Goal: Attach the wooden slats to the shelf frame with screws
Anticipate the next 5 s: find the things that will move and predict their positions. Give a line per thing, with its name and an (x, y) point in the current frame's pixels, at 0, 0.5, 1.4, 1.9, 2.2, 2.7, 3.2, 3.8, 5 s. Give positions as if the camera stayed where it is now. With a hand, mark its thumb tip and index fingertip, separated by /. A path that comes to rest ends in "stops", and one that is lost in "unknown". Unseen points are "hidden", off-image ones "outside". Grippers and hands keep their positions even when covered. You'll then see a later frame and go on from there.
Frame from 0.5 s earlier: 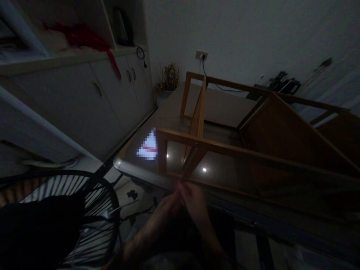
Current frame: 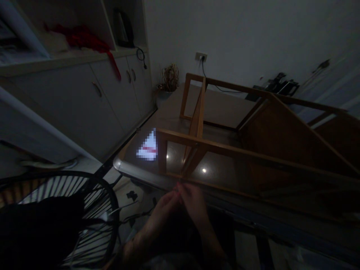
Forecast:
wooden shelf frame: (254, 143) (254, 143) (262, 145) (265, 146) (275, 149) (263, 142) (255, 138) stops
left hand: (179, 195)/(182, 200) (176, 196)/(182, 203) (177, 179)/(165, 162) (174, 175)/(168, 162) (164, 167)/(141, 149) (217, 146)/(204, 118) (216, 159)/(210, 121) (215, 158)/(205, 128) (176, 184)/(179, 180)
right hand: (178, 182)/(173, 188) (177, 185)/(174, 192) (197, 196)/(194, 197) (194, 192)/(192, 190) (195, 190)/(193, 189) (187, 191)/(186, 191) (184, 188)/(184, 186) (185, 186)/(184, 185) (209, 190)/(202, 191)

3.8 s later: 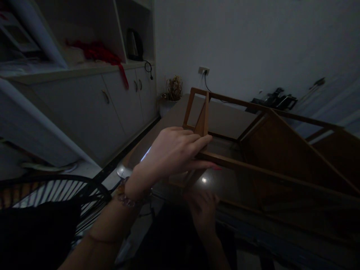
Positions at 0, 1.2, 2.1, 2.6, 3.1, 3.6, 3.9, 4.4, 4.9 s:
left hand: (218, 169)/(209, 140) (177, 193)/(180, 190) (176, 189)/(178, 180) (180, 191)/(180, 181) (182, 190)/(179, 181) (183, 192)/(178, 181) (183, 193)/(178, 181) (183, 193)/(178, 181) (185, 191)/(181, 181)
right hand: (186, 196)/(186, 195) (211, 201)/(203, 202) (194, 194)/(191, 184) (187, 192)/(182, 184) (189, 189)/(183, 184) stops

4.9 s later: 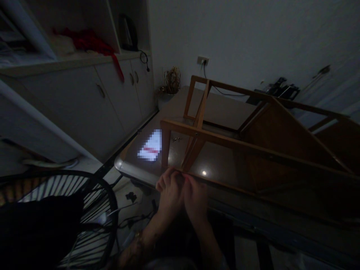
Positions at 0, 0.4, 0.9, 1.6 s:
left hand: (184, 183)/(179, 174) (182, 184)/(178, 174) (179, 182)/(179, 175) (176, 181)/(179, 178)
right hand: (187, 181)/(182, 176) (185, 182)/(181, 176) (184, 184)/(179, 177) (183, 186)/(177, 182)

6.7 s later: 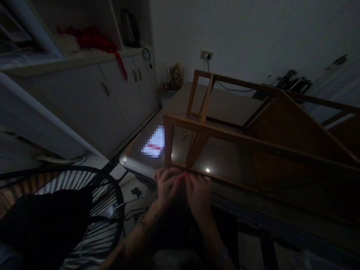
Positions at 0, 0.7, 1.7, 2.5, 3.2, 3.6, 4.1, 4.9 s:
left hand: (179, 178)/(184, 175) (178, 176)/(181, 173) (181, 173)/(180, 171) (180, 173)/(178, 173) (181, 173)/(179, 174) (181, 173)/(179, 174) (181, 172)/(179, 174) (180, 181)/(187, 183)
right hand: (187, 176)/(183, 177) (183, 172)/(184, 175) (188, 176)/(185, 173) (188, 177)/(184, 174) (188, 177)/(185, 173) (188, 177)/(185, 173) (193, 177)/(187, 173) (200, 178)/(193, 174)

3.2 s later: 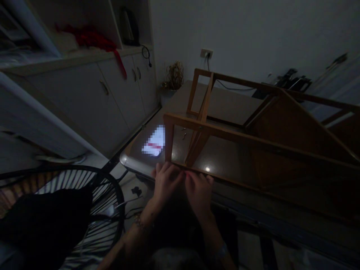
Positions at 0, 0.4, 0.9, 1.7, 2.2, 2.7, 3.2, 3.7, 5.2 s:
small metal hex key: hidden hidden hidden (193, 180) (187, 182) (186, 176) (189, 175) stops
left hand: (181, 172)/(179, 173) (182, 172)/(179, 173) (182, 171)/(179, 173) (181, 180)/(187, 182) (176, 171)/(181, 181) (183, 179)/(186, 184) (175, 172)/(179, 173) (174, 173)/(175, 180) (178, 145)/(178, 139)
right hand: (188, 176)/(185, 172) (189, 176)/(185, 172) (194, 176)/(187, 172) (200, 177)/(193, 173) (192, 183)/(189, 184) (193, 178)/(190, 178) (194, 176)/(192, 177) (194, 175)/(193, 176) (195, 173)/(192, 170)

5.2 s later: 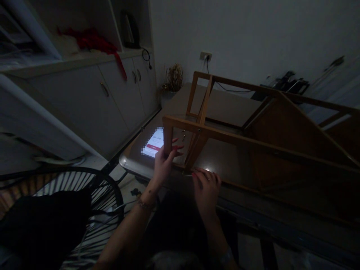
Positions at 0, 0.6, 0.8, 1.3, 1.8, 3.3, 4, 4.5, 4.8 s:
small metal hex key: (188, 175) (188, 175) (188, 175) (187, 175) (188, 175) (188, 183) hidden hidden hidden
left hand: (177, 147)/(177, 141) (176, 148)/(177, 145) (176, 147)/(177, 149) unknown
right hand: (194, 174)/(191, 171) (194, 175)/(191, 172) (194, 174)/(191, 171) (194, 174)/(192, 172) (194, 174)/(191, 171) (195, 183)/(192, 183) stops

